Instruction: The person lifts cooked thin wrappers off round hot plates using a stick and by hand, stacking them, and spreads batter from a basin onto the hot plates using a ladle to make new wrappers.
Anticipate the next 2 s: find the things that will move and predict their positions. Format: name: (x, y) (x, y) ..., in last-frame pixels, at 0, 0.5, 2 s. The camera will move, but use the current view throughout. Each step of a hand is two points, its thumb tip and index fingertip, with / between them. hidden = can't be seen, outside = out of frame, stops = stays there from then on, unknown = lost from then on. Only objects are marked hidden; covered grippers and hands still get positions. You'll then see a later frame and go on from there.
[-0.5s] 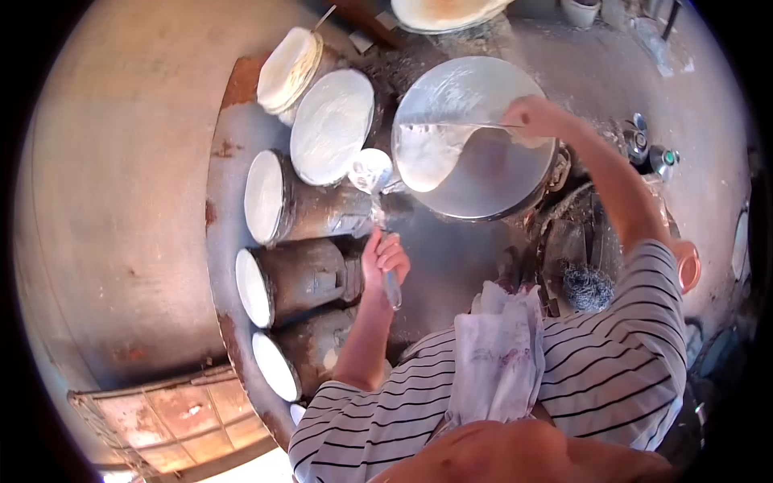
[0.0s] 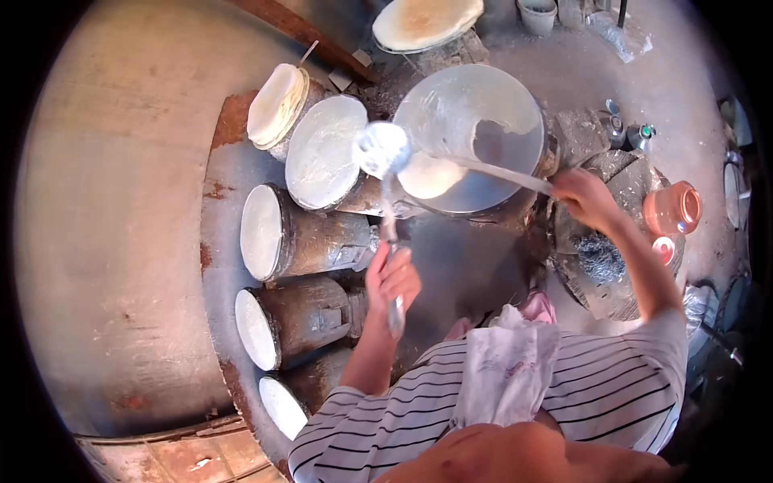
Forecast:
metal batter ladle: (388, 205) (276, 266) (452, 158)
long flat spreading stick: (495, 171) (416, 214) (523, 152)
left hand: (379, 240)/(382, 267) (283, 289)/(291, 303) (455, 176)/(456, 160)
right hand: (568, 197)/(554, 190) (414, 249)/(422, 239) (549, 203)/(547, 193)

